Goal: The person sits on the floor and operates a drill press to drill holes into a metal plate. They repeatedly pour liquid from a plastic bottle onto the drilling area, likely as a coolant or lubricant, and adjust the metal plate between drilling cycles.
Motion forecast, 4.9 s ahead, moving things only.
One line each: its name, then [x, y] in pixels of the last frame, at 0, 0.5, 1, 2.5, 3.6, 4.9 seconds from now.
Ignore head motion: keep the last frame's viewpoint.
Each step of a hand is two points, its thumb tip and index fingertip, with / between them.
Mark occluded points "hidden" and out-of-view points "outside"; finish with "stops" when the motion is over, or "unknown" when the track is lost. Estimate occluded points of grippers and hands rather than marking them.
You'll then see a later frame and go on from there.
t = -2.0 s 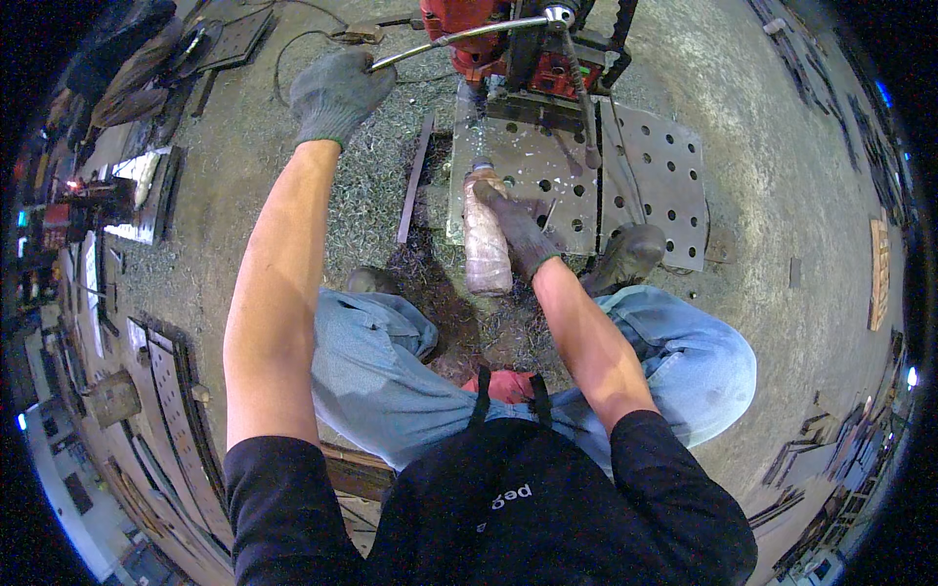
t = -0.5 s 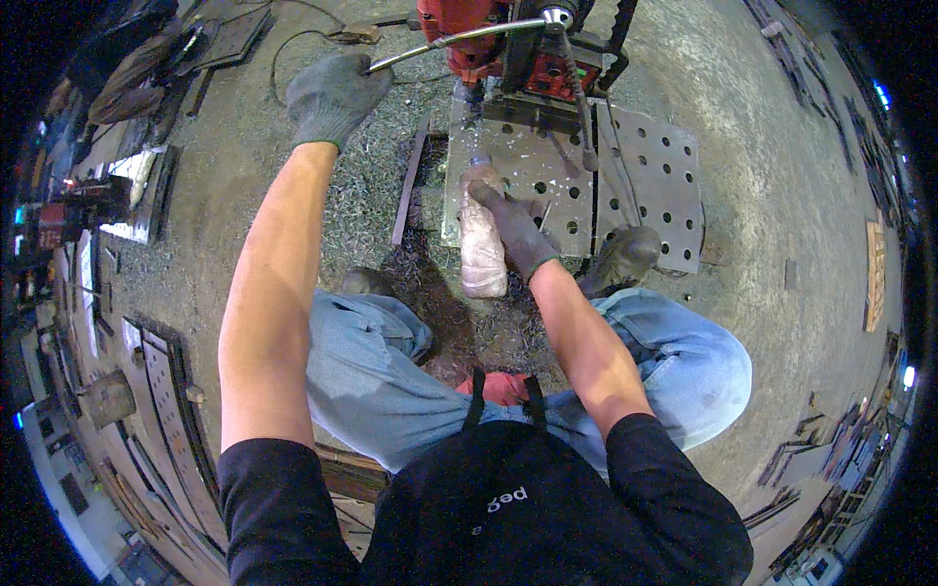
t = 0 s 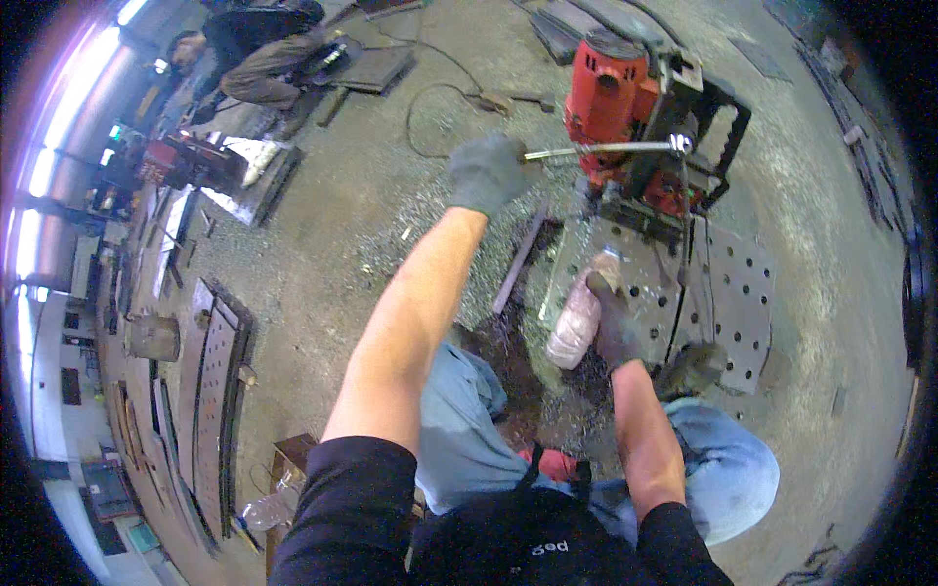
right hand: [593, 277]/[591, 270] [582, 285]/[584, 276] [578, 287]/[579, 287] stops

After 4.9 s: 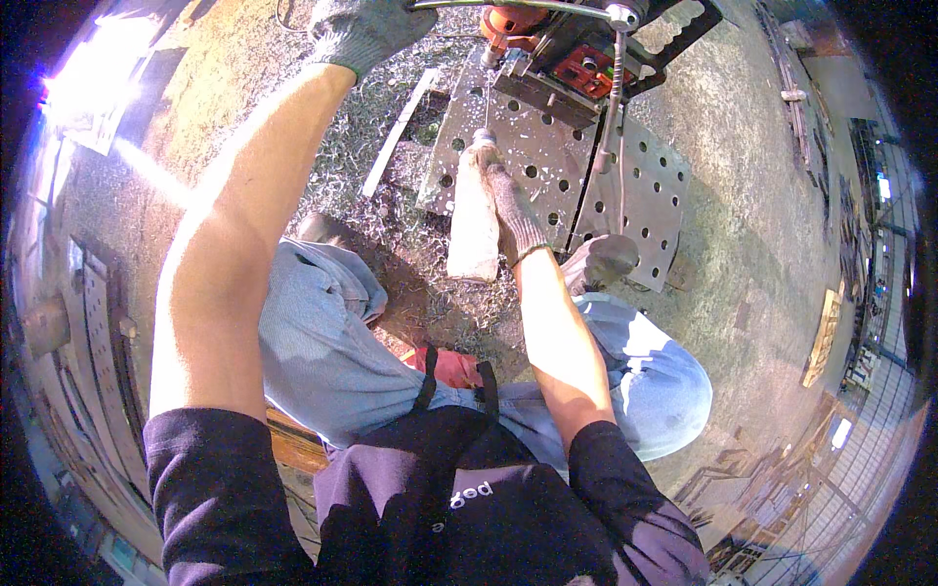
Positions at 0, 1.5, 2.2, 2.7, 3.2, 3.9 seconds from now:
right hand: [485, 146]/[460, 163] [486, 145]/[458, 166] [481, 153]/[464, 164] [486, 152]/[469, 162] [466, 160]/[463, 158] [481, 150]/[461, 161]

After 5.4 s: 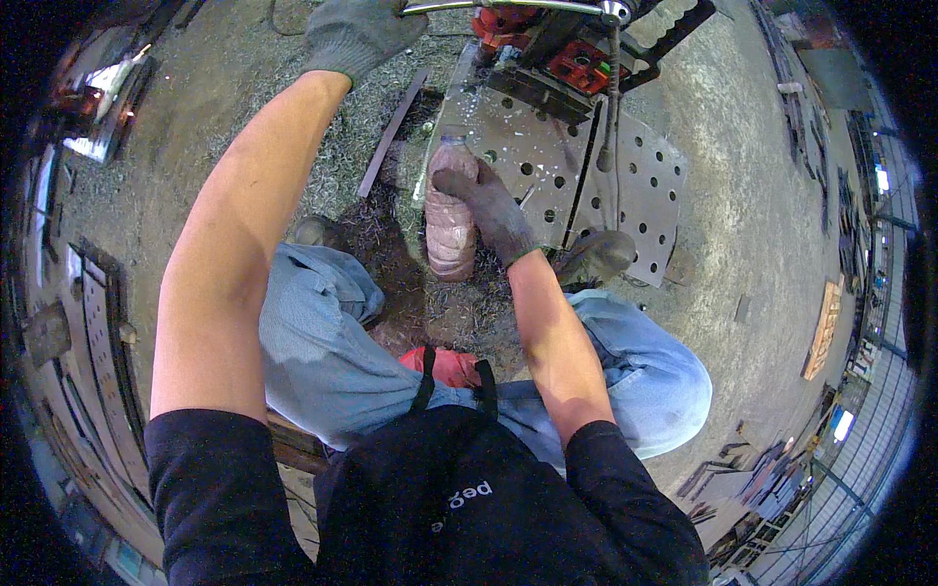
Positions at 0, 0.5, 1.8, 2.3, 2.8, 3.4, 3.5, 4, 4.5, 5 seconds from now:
plastic coolant bottle: [450, 212] [453, 213] [469, 211] [470, 212] [471, 212] [473, 212] [471, 212] [463, 204] [455, 211] [457, 210]
metal drill feed handle: [507, 1] [506, 2] [503, 2] [503, 2] [501, 3] [504, 4] [500, 4] [467, 7] stops
right hand: [440, 180]/[452, 161] [442, 172]/[448, 159] [473, 152]/[456, 160] [477, 148]/[456, 158] [477, 148]/[457, 156] [477, 150]/[458, 158] [477, 149]/[456, 158] [473, 151]/[455, 157] [447, 170]/[452, 158] [457, 160]/[454, 158]

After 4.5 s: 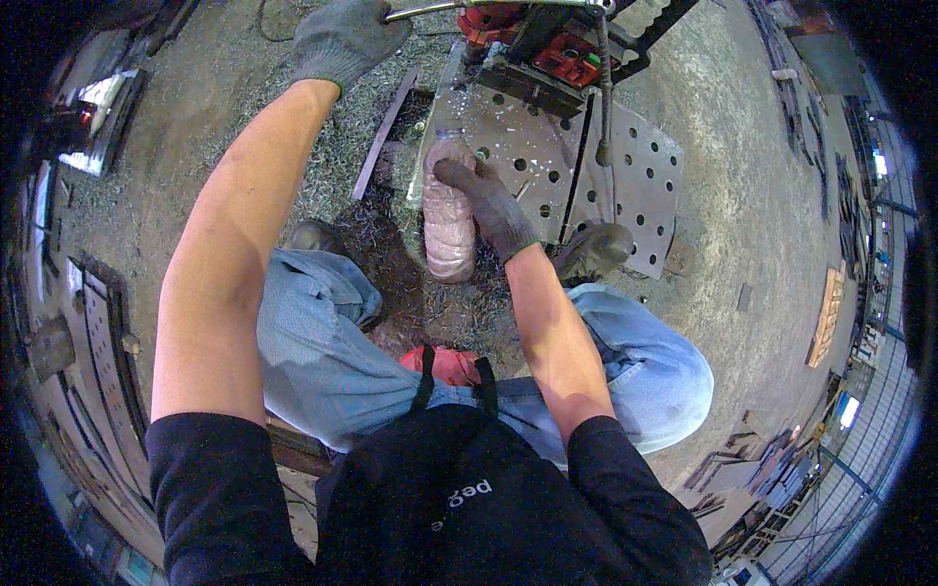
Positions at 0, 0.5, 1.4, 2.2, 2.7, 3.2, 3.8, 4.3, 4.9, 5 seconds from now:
plastic coolant bottle: [448, 209] [451, 209] [466, 211] [462, 209] [457, 203] [453, 207] [462, 210] [471, 212] [457, 208] [457, 209]
metal drill feed handle: [454, 4] [454, 3] [455, 9] [444, 8] [440, 9] [440, 9] [439, 11] [451, 17] [436, 13] [431, 13]
left hand: [397, 27]/[371, 28] [398, 25]/[370, 28] [406, 26]/[377, 29] [399, 27]/[375, 29] [401, 27]/[378, 30] [400, 27]/[377, 31] [402, 27]/[378, 33] [418, 28]/[401, 33] [407, 24]/[379, 33] [402, 26]/[376, 34]
right hand: [438, 168]/[443, 156] [448, 159]/[445, 156] [469, 153]/[454, 161] [464, 149]/[447, 159] [469, 145]/[451, 153] [454, 153]/[444, 156] [467, 147]/[449, 154] [473, 153]/[458, 165] [457, 154]/[444, 158] [458, 152]/[439, 157]

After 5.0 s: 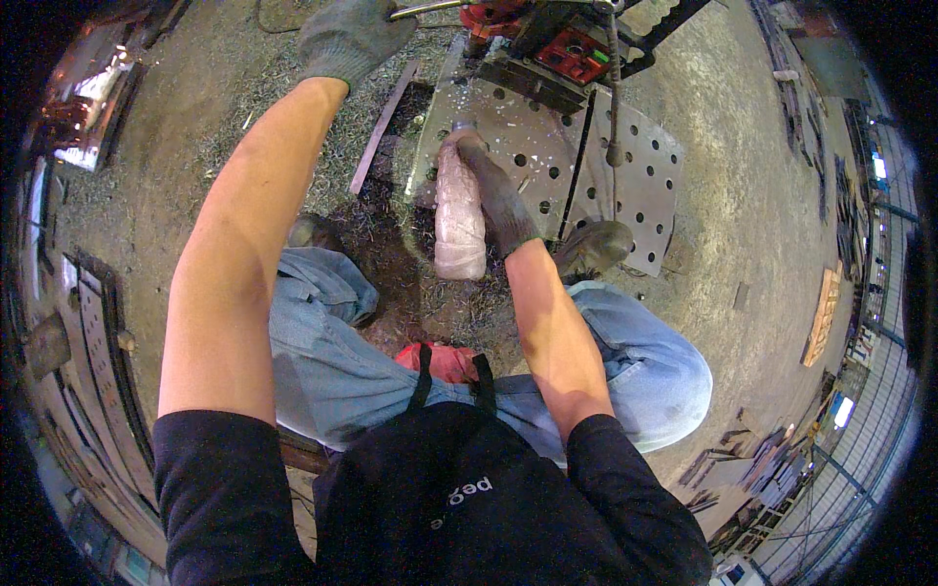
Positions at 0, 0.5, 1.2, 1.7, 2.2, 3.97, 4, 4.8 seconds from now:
metal drill feed handle: [437, 6] [437, 6] [444, 8] [436, 7] [437, 8] [450, 4] [455, 3] [461, 5]
left hand: [407, 18]/[380, 26] [404, 20]/[382, 25] [404, 22]/[400, 24] [410, 19]/[385, 25] [408, 22]/[386, 27] [406, 27]/[380, 21] [405, 26]/[380, 21] [407, 29]/[388, 20]
right hand: [461, 147]/[441, 151] [468, 143]/[449, 150] [459, 153]/[451, 160] [472, 137]/[451, 147] [466, 145]/[451, 150] [442, 160]/[449, 153] [439, 160]/[449, 151] [454, 164]/[444, 154]

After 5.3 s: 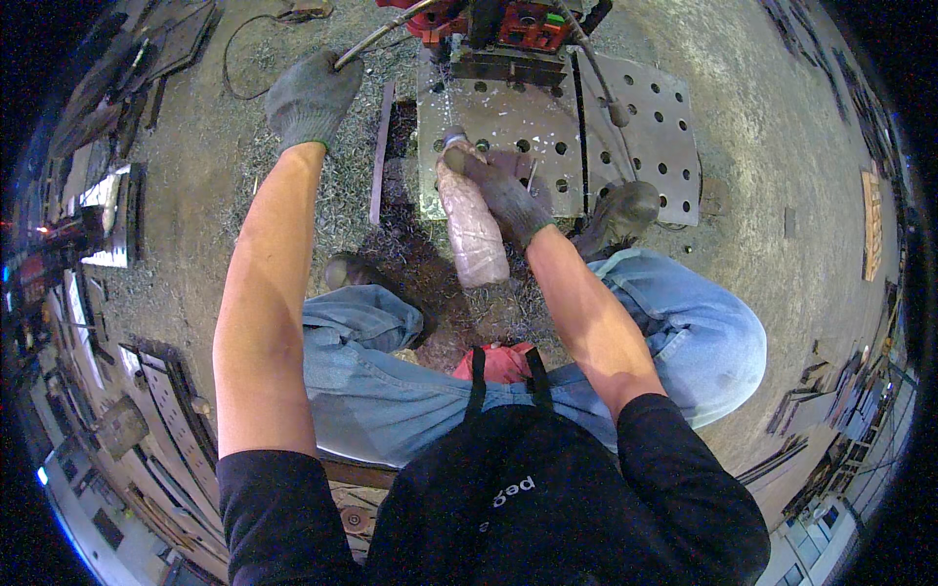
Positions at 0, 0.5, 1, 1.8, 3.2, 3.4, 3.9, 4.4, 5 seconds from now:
right hand: [460, 172]/[448, 165] [455, 166]/[447, 161] [450, 154]/[460, 158] [449, 154]/[443, 164] [454, 152]/[446, 166] [452, 156]/[451, 163] [445, 150]/[460, 179] [449, 166]/[451, 154] [452, 150]/[449, 174]

